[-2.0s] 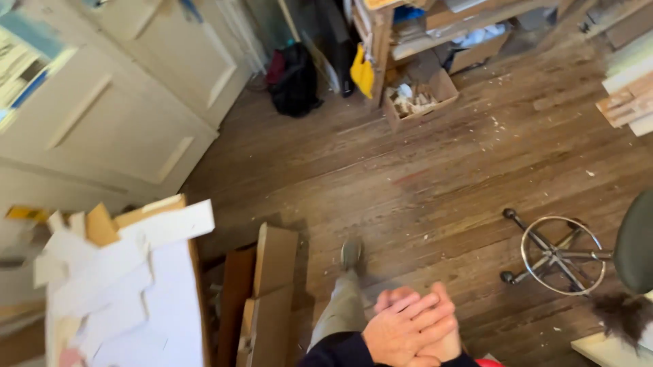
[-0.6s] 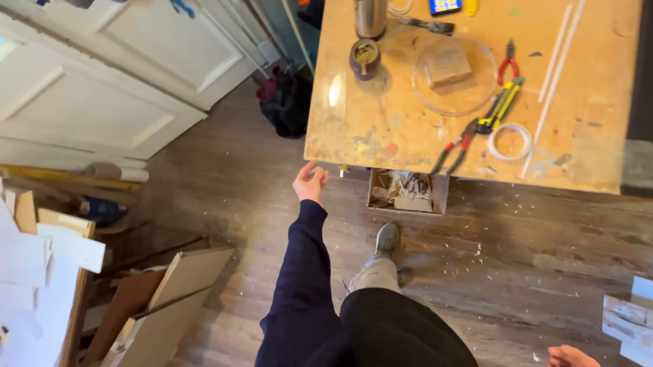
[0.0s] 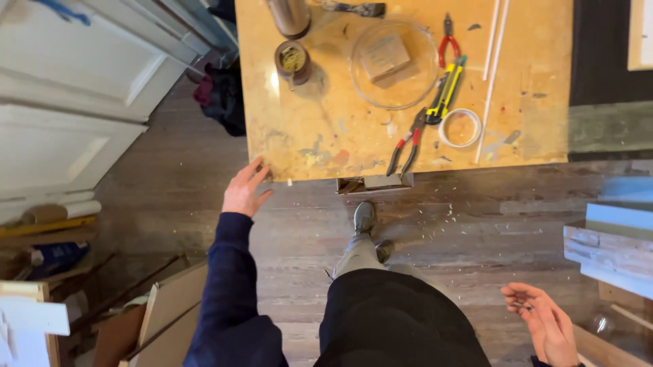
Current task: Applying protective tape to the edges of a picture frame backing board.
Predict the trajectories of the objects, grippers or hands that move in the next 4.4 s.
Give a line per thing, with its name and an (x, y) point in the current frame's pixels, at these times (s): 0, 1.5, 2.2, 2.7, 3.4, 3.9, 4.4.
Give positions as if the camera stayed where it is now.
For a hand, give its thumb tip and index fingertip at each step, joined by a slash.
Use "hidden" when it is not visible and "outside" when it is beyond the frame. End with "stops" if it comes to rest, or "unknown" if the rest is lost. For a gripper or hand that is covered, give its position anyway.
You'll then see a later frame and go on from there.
yellow and black utility knife: (444, 94) (474, 57) (592, 21) (587, 38) stops
left hand: (269, 192)/(265, 166) (495, 74)/(482, 60) (607, 43)/(582, 19) (512, 117)/(501, 126) (547, 113)/(544, 99) outside/(627, 35) (635, 56)/(600, 46)
right hand: (540, 299)/(516, 285) outside outside outside outside outside outside

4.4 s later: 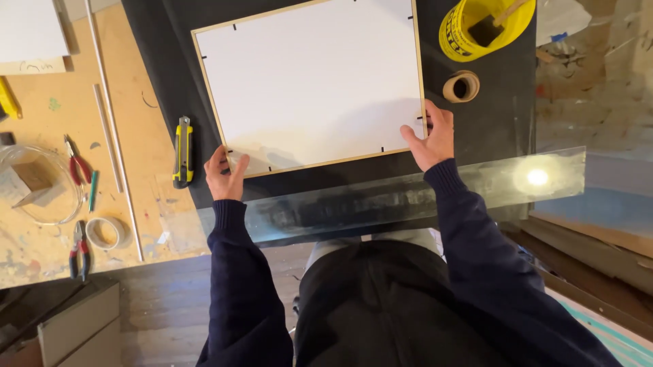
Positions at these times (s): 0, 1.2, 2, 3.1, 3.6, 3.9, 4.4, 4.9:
wooden picture frame with white backing: (314, 87) (310, 118) stops
roll of brown paper tape: (461, 87) (341, 223) (315, 167) (323, 156) stops
left hand: (246, 159)/(222, 148) (309, 236)/(320, 219) (245, 196)/(248, 189) (226, 181)/(217, 174) stops
right hand: (404, 129)/(421, 101) (314, 247)/(302, 223) (279, 202)/(279, 173) (290, 176)/(297, 155) stops

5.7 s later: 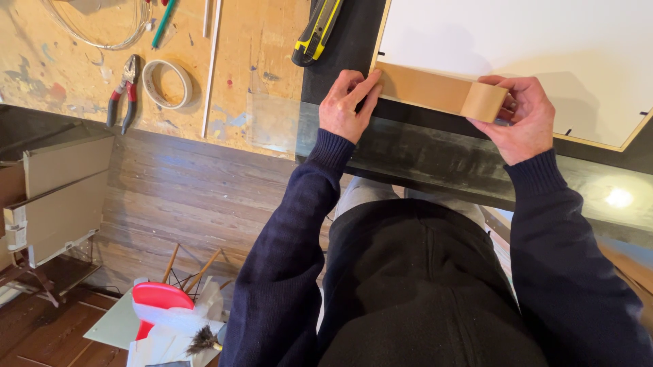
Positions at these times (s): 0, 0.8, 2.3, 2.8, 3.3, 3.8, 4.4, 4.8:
roll of brown paper tape: (484, 102) (483, 102) outside outside outside outside outside outside
left hand: (376, 89)/(378, 72) (372, 88)/(378, 72) (376, 85)/(382, 70) (374, 86)/(379, 72) (373, 90)/(377, 75) (375, 88)/(381, 71) (381, 86)/(386, 74) (385, 86)/(392, 71)
right hand: (469, 115)/(498, 89) (468, 115)/(497, 91) (648, 156)/outside (639, 156)/outside (603, 152)/(629, 130) (455, 124)/(457, 110) (577, 136)/(580, 126) (629, 146)/(635, 142)

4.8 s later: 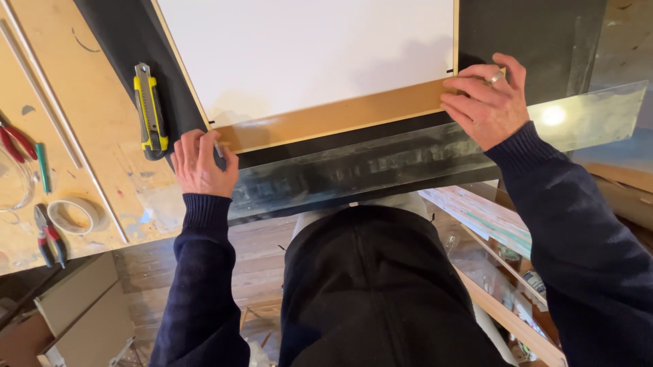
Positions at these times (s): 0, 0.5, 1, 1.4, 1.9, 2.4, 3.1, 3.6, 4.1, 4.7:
roll of brown paper tape: (480, 92) (479, 95) (478, 92) (476, 94) (475, 88) (467, 89) (459, 90) stops
left hand: (222, 147)/(217, 136) (241, 142)/(242, 135) (250, 141)/(242, 133) (335, 126)/(336, 107) (412, 117)/(433, 89) (413, 119)/(436, 86) (419, 118)/(437, 87) stops
right hand: (447, 105)/(448, 99) (447, 107)/(447, 100) (446, 106)/(446, 99) (446, 107)/(446, 100) (453, 106)/(455, 99) (460, 97)/(455, 93) (467, 81)/(463, 85) (458, 101)/(469, 110) (467, 83)/(473, 91) (469, 82)/(476, 92)

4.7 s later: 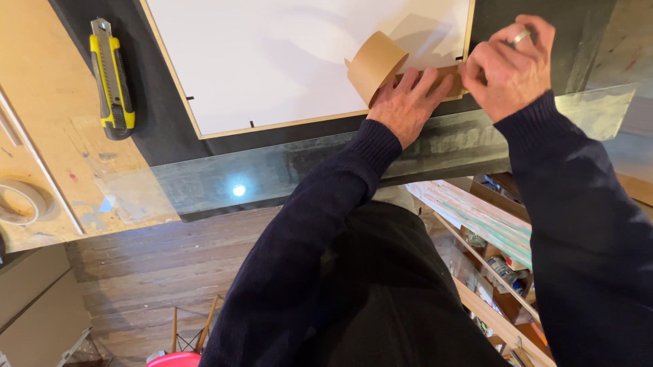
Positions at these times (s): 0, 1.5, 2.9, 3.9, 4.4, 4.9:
roll of brown paper tape: (470, 76) (501, 76) (521, 76) (513, 70) (522, 77) (527, 74)
left hand: (425, 106)/(447, 72) (455, 111)/(451, 88) (515, 97)/(508, 82) (502, 84)/(495, 71) (521, 88)/(517, 80) (523, 86)/(520, 81)
right hand: (480, 69)/(487, 81) (520, 77)/(529, 59) (535, 93)/(534, 82) (539, 87)/(535, 76) (542, 86)/(545, 80) (540, 90)/(542, 81)

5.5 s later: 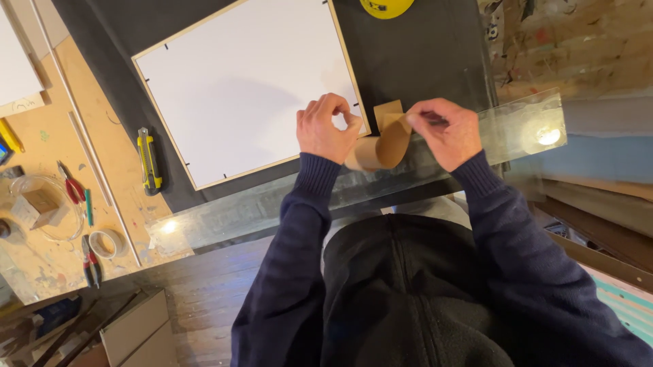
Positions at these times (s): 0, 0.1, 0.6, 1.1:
roll of brown paper tape: (389, 115) (386, 118) (381, 144) (360, 140)
left hand: (354, 115)/(350, 114) (358, 111)/(353, 110) (368, 139)/(361, 134) (336, 165)/(328, 155)
right hand: (411, 116)/(411, 111) (406, 115)/(406, 110) (410, 116)/(403, 108) (430, 128)/(424, 118)

